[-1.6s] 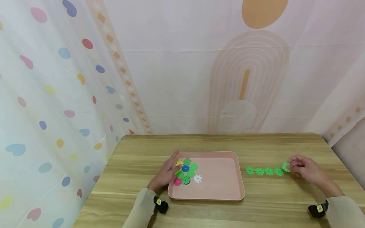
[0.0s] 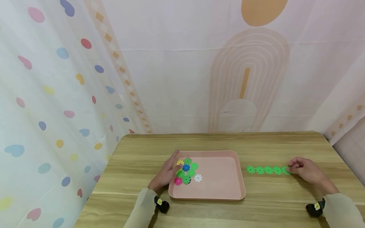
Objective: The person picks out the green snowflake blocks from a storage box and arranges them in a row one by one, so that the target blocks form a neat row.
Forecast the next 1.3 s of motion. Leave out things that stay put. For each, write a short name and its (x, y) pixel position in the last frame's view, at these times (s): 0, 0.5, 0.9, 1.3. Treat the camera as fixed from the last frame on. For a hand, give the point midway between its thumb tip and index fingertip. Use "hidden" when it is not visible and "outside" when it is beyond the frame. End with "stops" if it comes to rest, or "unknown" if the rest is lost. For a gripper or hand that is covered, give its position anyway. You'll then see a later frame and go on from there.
right hand: (278, 167) (276, 162) (254, 154) (231, 150)

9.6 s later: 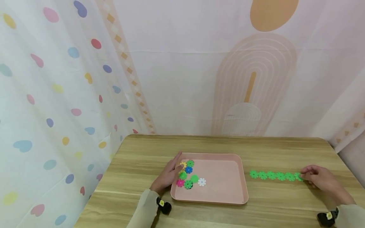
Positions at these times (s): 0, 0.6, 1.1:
right hand: (291, 172) (269, 160) (244, 157)

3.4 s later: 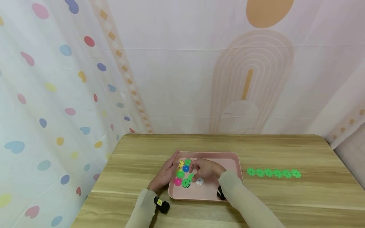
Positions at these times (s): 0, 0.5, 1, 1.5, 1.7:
green snowflake block: (192, 177) (192, 176) (193, 176) (195, 172) (197, 170)
right hand: (183, 175) (184, 175) (186, 173) (189, 169) (190, 167)

